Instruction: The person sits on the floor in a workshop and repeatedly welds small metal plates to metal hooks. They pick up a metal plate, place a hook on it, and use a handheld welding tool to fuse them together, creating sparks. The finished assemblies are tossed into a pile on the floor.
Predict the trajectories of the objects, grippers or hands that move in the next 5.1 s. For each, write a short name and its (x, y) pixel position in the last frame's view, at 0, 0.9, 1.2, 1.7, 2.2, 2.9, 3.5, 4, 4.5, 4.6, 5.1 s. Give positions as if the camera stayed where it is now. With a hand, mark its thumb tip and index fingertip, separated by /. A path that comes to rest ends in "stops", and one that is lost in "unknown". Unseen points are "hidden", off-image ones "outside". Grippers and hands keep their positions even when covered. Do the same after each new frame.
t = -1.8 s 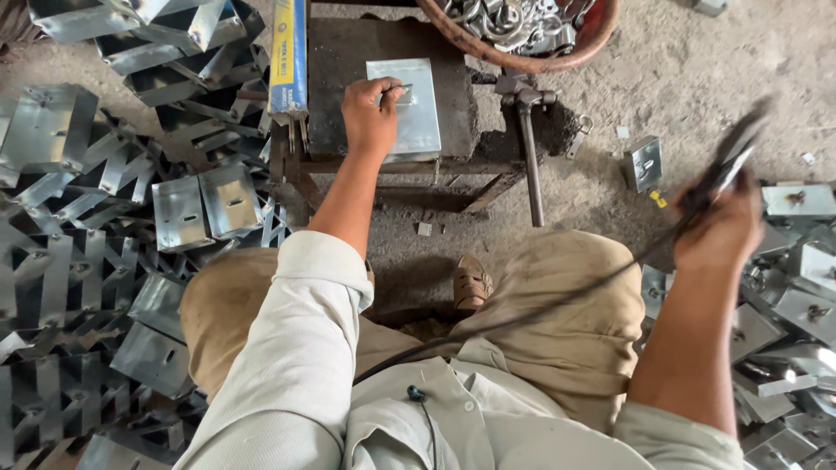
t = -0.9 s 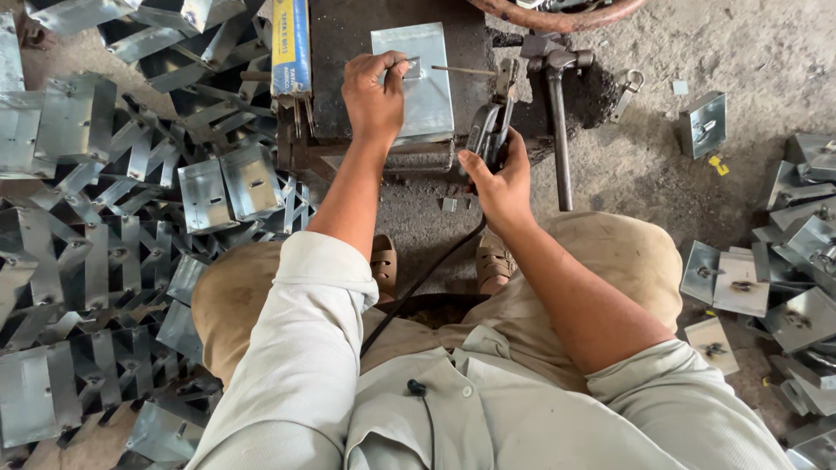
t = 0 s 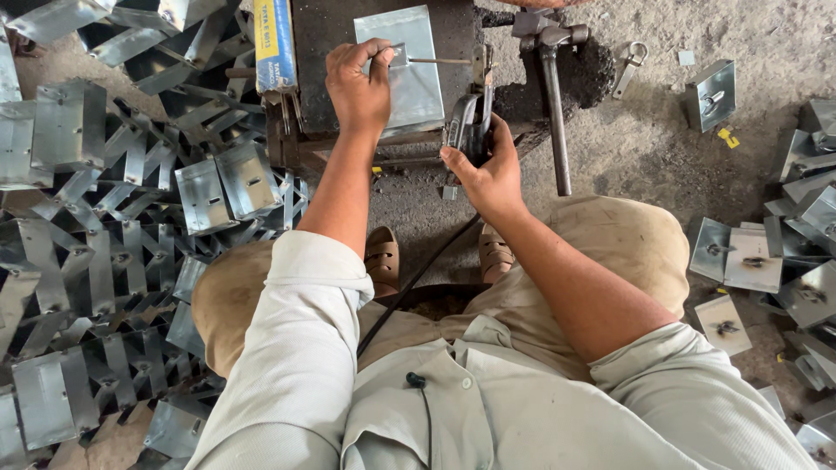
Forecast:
black welding electrode holder: (470, 124) (466, 118) (471, 116) (467, 112) (469, 107) (524, 92) (584, 100) (553, 108) (521, 115) (516, 115) (514, 115)
shallow rectangular metal tray: (401, 69) (400, 65) (400, 65) (403, 60) (408, 56) (399, 77) (406, 81) (420, 103) (409, 85) (409, 80) (412, 79)
left hand: (391, 50)/(387, 47) (382, 50)/(383, 42) (384, 48)/(378, 45) (384, 49)/(378, 47) (387, 45)/(380, 44) (450, 132)/(366, 96) (355, 144)/(429, 129) (377, 154)/(354, 67) (369, 146)/(344, 55) (369, 144)/(346, 51) (370, 145)/(346, 48)
right hand: (445, 149)/(477, 115) (440, 149)/(469, 112) (445, 144)/(474, 110) (441, 142)/(469, 108) (447, 139)/(476, 102) (501, 133)/(550, 81) (565, 132)/(600, 90) (556, 135)/(569, 99) (519, 144)/(533, 100) (514, 145)/(527, 101) (514, 141)/(522, 103)

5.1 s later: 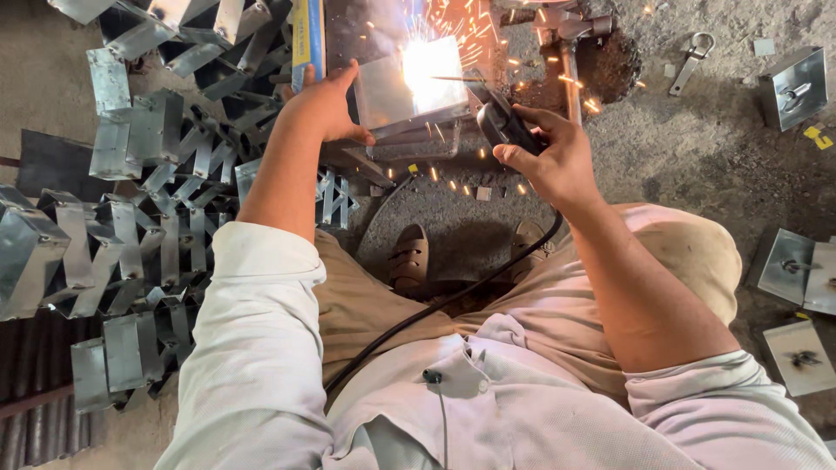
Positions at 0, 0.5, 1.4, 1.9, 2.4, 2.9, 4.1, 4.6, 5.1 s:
black welding electrode holder: (504, 123) (509, 122) (522, 97) (409, 213) (378, 219) (381, 207) (388, 202) (391, 198) outside
shallow rectangular metal tray: (410, 85) (413, 85) (406, 92) (375, 136) (375, 136) (375, 136) (375, 136) (375, 136) (410, 120)
left hand: (370, 150)/(351, 56) (376, 149)/(355, 59) (393, 167)/(363, 80) (454, 301)/(461, 256) unknown
right hand: (500, 150)/(516, 109) (511, 145)/(517, 114) (537, 130)/(536, 91) (428, 258)/(417, 186) (373, 245)/(371, 192) (377, 236)/(378, 182) (384, 229)/(385, 178) (397, 237)/(391, 161) outside

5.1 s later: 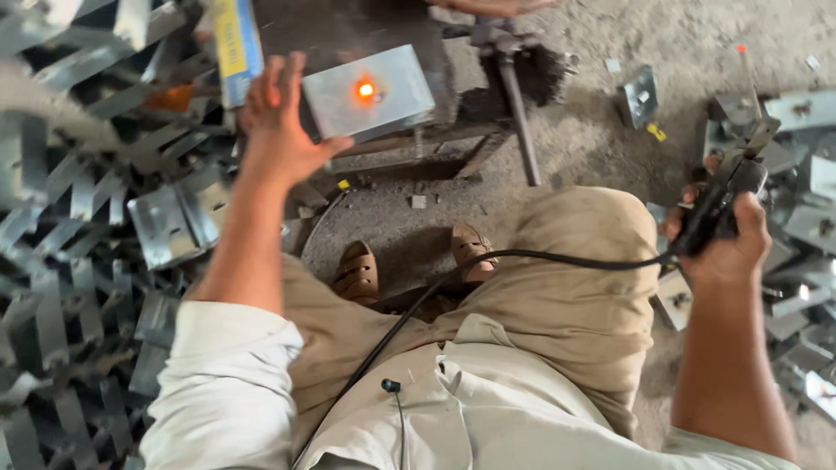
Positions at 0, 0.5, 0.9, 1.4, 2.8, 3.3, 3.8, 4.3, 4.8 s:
black welding electrode holder: (722, 196) (619, 292) (621, 306) (617, 278) hidden hidden hidden hidden hidden
shallow rectangular metal tray: (367, 94) (393, 158) (714, 195) (829, 283) hidden hidden hidden hidden hidden
shallow rectangular metal tray: (159, 320) hidden hidden hidden (116, 354) (132, 362) (75, 379) (327, 140) (382, 144)
left hand: (344, 149)/(299, 69) (441, 253)/(485, 182) (747, 264)/(831, 180) (414, 221)/(409, 187) (178, 319)/(166, 321) (181, 314)/(172, 324) (4, 422)/(32, 381) (318, 176)/(299, 192) (352, 177)/(371, 188)
right hand: (751, 200)/(701, 170) (633, 288)/(605, 296) (635, 298)/(622, 323) (644, 289)/(634, 308) (451, 175)/(451, 178) (441, 189)/(442, 190) (437, 174)/(438, 177) (474, 167)/(475, 176) (464, 176)/(465, 166)

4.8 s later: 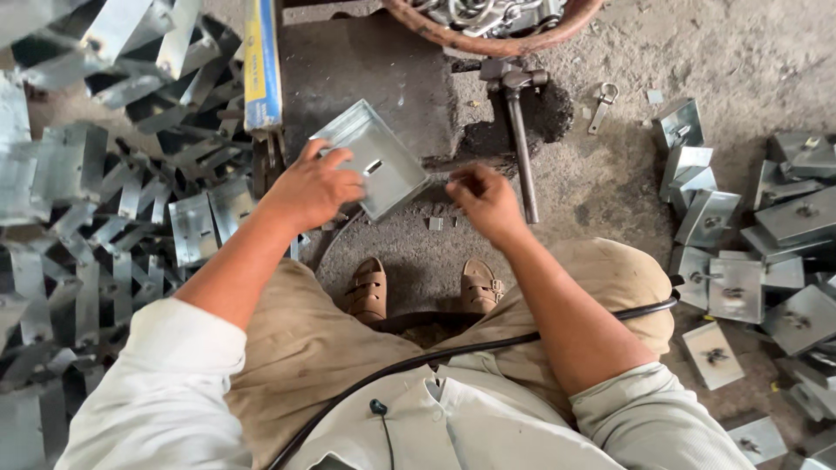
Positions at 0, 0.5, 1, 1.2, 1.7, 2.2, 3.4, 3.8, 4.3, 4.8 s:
shallow rectangular metal tray: (370, 161) (355, 174) (355, 174) (355, 174) (349, 171) (356, 179) (360, 170) (360, 166) (358, 162) (315, 128)
metal ring hook: hidden outside (417, 85) (385, 144) (335, 151) (337, 155) (341, 149) (342, 152) (340, 155) (304, 121)
steel ball-peen hammer: (519, 131) (519, 131) (519, 131) (519, 131) (496, 120) (470, 134) (414, 157) (456, 115) (407, 171) (470, 131)
left hand: (340, 192)/(360, 202) (481, 33)/(458, 4) (399, 49)/(402, 66) (362, 104)/(369, 112) (320, 121)/(317, 122) (323, 124)/(316, 129) (325, 124)/(324, 128) (323, 133)/(315, 119) (321, 138)/(318, 131) (327, 175)/(315, 164)
right hand: (449, 188)/(453, 179) (418, 195)/(426, 160) (447, 164)/(486, 122) (422, 180)/(461, 123) (492, 164)/(513, 132) (460, 185)/(480, 144) (435, 209)/(423, 190) (458, 192)/(467, 160) (439, 214)/(441, 180) (501, 184)/(502, 151)

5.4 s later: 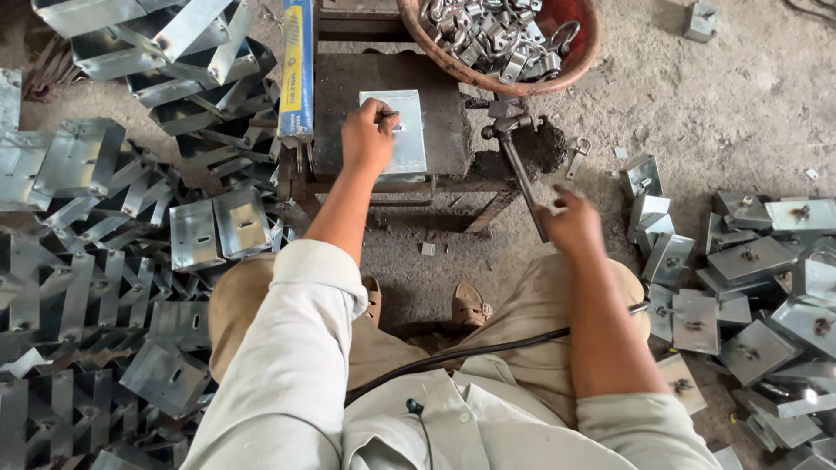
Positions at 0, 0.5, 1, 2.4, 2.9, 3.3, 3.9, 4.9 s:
black welding electrode holder: hidden hidden (705, 145) (468, 160) (474, 156) (469, 158) (470, 161) (499, 147)
shallow rectangular metal tray: (393, 133) (399, 115) stops
metal ring hook: (396, 128) (400, 109) (394, 101) hidden hidden hidden hidden (390, 94)
left hand: (394, 117)/(389, 113) (391, 99)/(388, 93) (385, 92)/(384, 88) (379, 90)/(373, 87) (380, 90)/(371, 85) (381, 88)/(370, 83) (386, 82)/(377, 86) (372, 83)/(364, 76)
right hand: (543, 209)/(560, 185) (643, 270)/(625, 280) (738, 169)/(697, 147) (464, 182)/(481, 162) (469, 177)/(489, 160) (465, 180)/(484, 160) (464, 182)/(483, 161) (499, 159)/(507, 145)

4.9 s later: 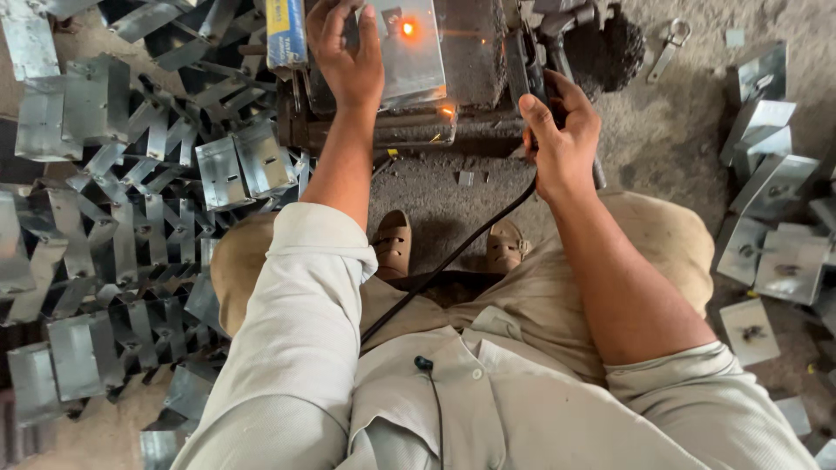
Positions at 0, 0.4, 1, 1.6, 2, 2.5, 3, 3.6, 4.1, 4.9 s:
black welding electrode holder: (528, 78) (527, 51) (583, 54) (575, 64) (523, 94) (512, 98) (511, 97) (512, 98) (526, 89) (400, 193)
shallow rectangular metal tray: (404, 46) (384, 35) (395, 51) (415, 49) (417, 62) (420, 51) (420, 53) (423, 50) (423, 43) (390, 108)
metal ring hook: (393, 23) (380, 21) (396, 55) (408, 45) (413, 58) hidden hidden hidden hidden (393, 100)
left hand: (369, 12)/(359, 4) (438, 86)/(354, 59) (350, 114)/(414, 96) (378, 118)/(351, 36) (373, 125)/(350, 34) (373, 119)/(359, 20) (372, 117)/(359, 20) (376, 116)/(360, 20) (379, 112)/(357, 9) (484, 292)/(492, 254)
right hand: (526, 96)/(540, 72) (515, 88)/(545, 55) (567, 91)/(591, 58) (570, 98)/(585, 67) (522, 127)/(542, 89) (510, 124)/(525, 96) (514, 121)/(524, 95) (512, 124)/(525, 95) (526, 111)/(544, 75) (418, 247)/(416, 236)

